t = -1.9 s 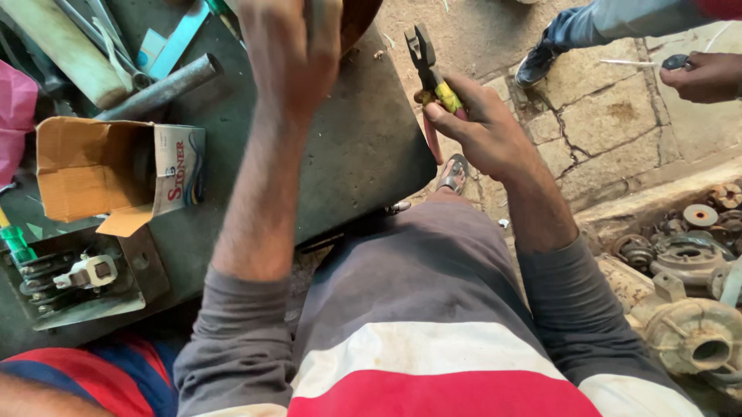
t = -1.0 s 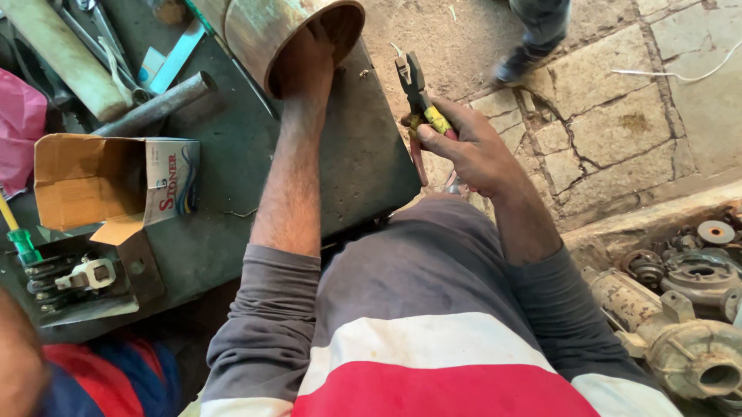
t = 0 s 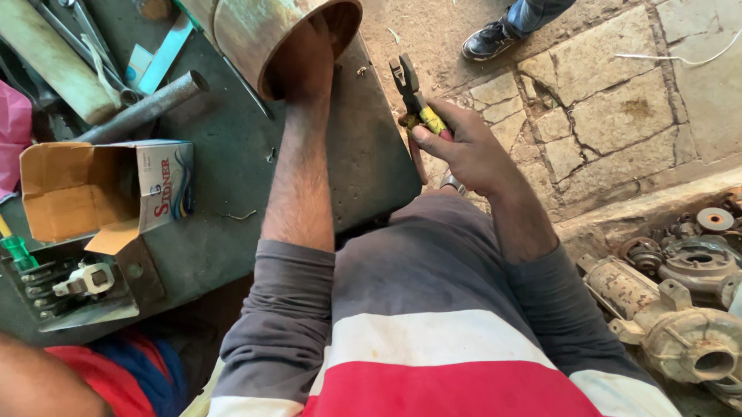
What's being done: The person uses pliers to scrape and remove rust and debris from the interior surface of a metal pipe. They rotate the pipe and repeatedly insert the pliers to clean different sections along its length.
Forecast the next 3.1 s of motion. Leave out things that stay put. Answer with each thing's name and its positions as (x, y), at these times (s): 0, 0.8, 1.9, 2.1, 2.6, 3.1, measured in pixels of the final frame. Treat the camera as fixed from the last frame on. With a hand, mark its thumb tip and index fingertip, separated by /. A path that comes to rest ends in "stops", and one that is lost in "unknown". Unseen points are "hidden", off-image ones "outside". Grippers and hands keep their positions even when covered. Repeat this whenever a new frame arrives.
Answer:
pliers with red handles and yellow tape: (420, 116) (433, 127) (386, 62) (372, 38) (378, 37) (384, 39)
large rusty metal pipe: (272, 29) (257, 17) (269, 13) (269, 12) stops
left hand: (331, 15)/(311, 10) outside/(316, 20) (318, 16)/(310, 4) (322, 19)/(317, 9) (324, 20)/(325, 13) (324, 22)/(324, 20)
right hand: (413, 132)/(405, 113) (424, 145)/(417, 127) (371, 78)/(392, 78) (359, 53)/(377, 57) (364, 53)/(368, 30) (390, 47)/(399, 41)

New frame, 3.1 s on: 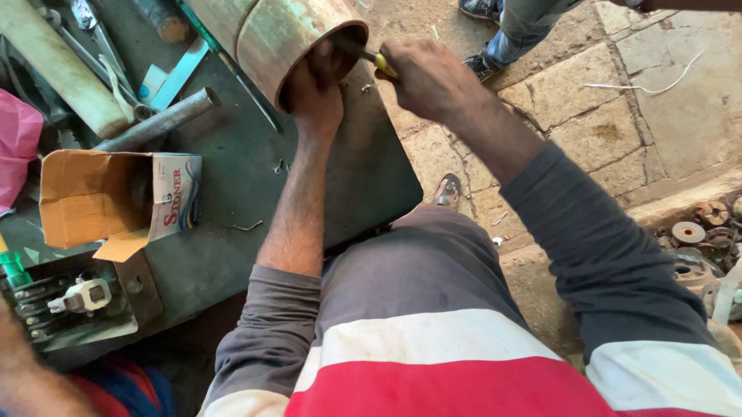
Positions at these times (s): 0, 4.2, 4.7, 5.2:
pliers with red handles and yellow tape: (381, 64) (280, 127) (282, 126) (330, 127)
large rusty metal pipe: (278, 35) (216, 46) (221, 36) (222, 47)
left hand: (328, 48)/(326, 47) outside outside outside
right hand: (387, 71)/(395, 65) (274, 139)/(288, 158) (273, 142)/(280, 155) (326, 137)/(301, 134)

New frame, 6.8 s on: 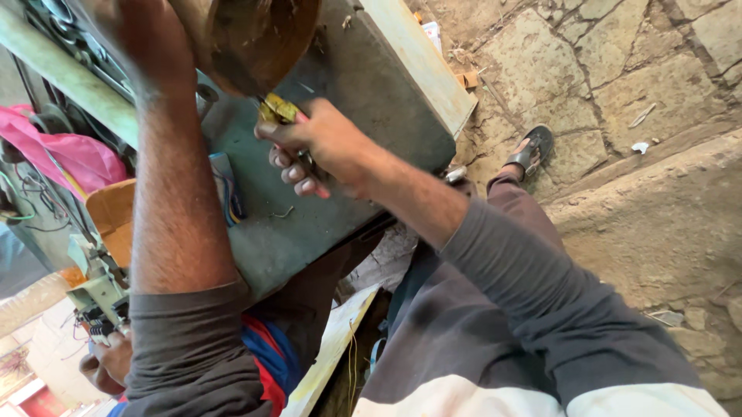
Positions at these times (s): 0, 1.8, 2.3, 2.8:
pliers with red handles and yellow tape: (276, 109) (285, 94) (271, 76) (276, 62)
large rusty metal pipe: (226, 32) (231, 33) (229, 50) (215, 51)
left hand: outside outside (125, 8)/(132, 12) (124, 13)/(139, 46)
right hand: (259, 123)/(266, 139) (276, 109)/(276, 121) (273, 98)/(291, 93) (300, 77)/(299, 65)

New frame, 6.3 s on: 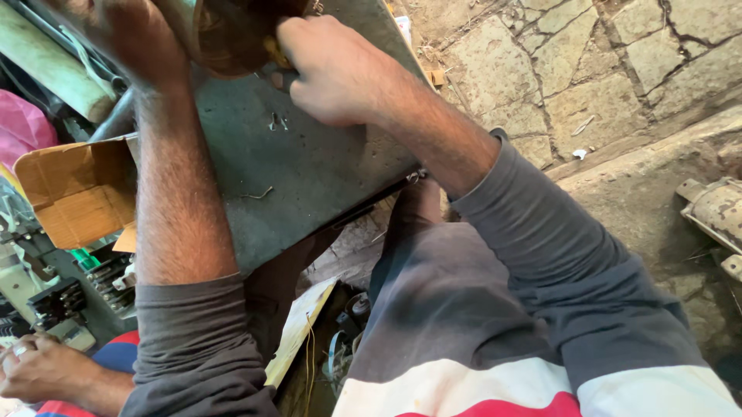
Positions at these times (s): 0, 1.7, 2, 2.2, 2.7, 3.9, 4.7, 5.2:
pliers with red handles and yellow tape: (274, 51) (414, 156) (380, 109) (347, 69) (324, 36) (350, 20) outside (453, 16)
right hand: (285, 75)/(300, 58) (400, 198)/(394, 134) (372, 136)/(374, 120) (342, 99)/(352, 93) (317, 57)/(327, 68) (361, 40)/(357, 2) (360, 23)/outside (426, 55)/(464, 10)

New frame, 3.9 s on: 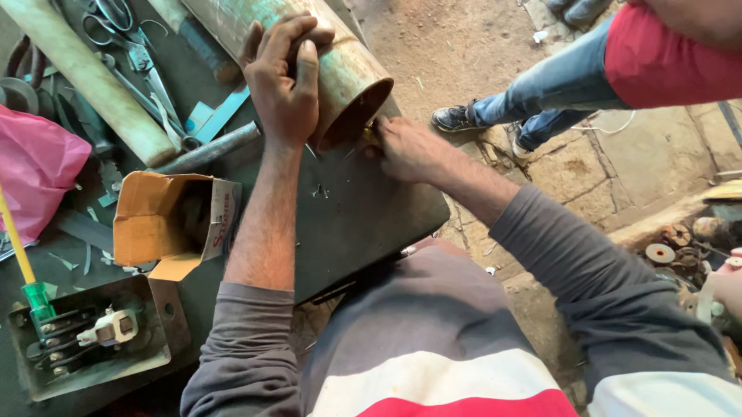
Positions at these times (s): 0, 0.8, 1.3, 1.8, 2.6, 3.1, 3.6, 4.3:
pliers with red handles and yellow tape: (371, 139) (384, 122) (439, 150) (401, 146) (368, 151) (358, 154) (351, 166) (367, 180)
large rusty metal pipe: (313, 56) (300, 39) (307, 40) (305, 40) (320, 38) outside outside (324, 52)
left hand: (308, 43)/(317, 25) (311, 44)/(321, 28) (313, 43)/(323, 24) (322, 35)/(329, 17) (333, 31)/(340, 13) (329, 33)/(336, 26) (327, 35)/(331, 26) (321, 37)/(329, 17)
right hand: (377, 152)/(377, 130) (380, 142)/(397, 93) (419, 169)/(445, 149) (399, 163)/(401, 162) (370, 150)/(361, 163) (348, 152)/(352, 172) (340, 170)/(339, 175) (366, 188)/(353, 188)

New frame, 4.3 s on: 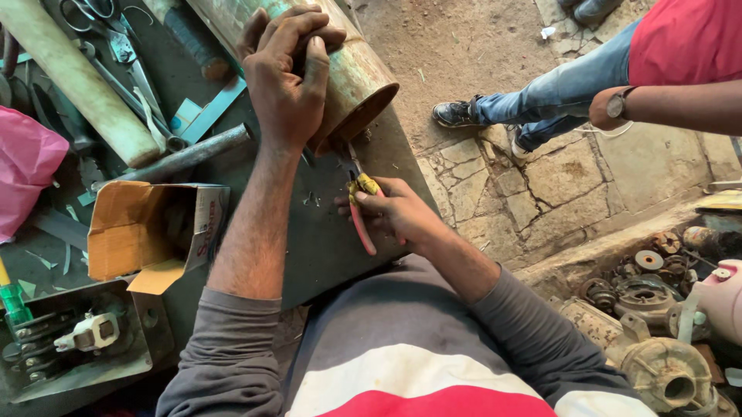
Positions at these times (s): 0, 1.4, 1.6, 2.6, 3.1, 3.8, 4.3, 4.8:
pliers with red handles and yellow tape: (361, 185) (350, 146) (343, 135) (360, 141) (362, 130) (387, 110) (369, 123) (353, 135)
large rusty metal pipe: (319, 56) (319, 55) (326, 53) (334, 70) (334, 67) (312, 40) (317, 39) (333, 56)
right hand: (359, 194)/(346, 192) (344, 161)/(337, 167) (340, 136)/(318, 109) (356, 150)/(352, 152) (361, 162)/(364, 142) (371, 142)/(366, 121) (366, 134)/(365, 122) (360, 151)/(359, 135)

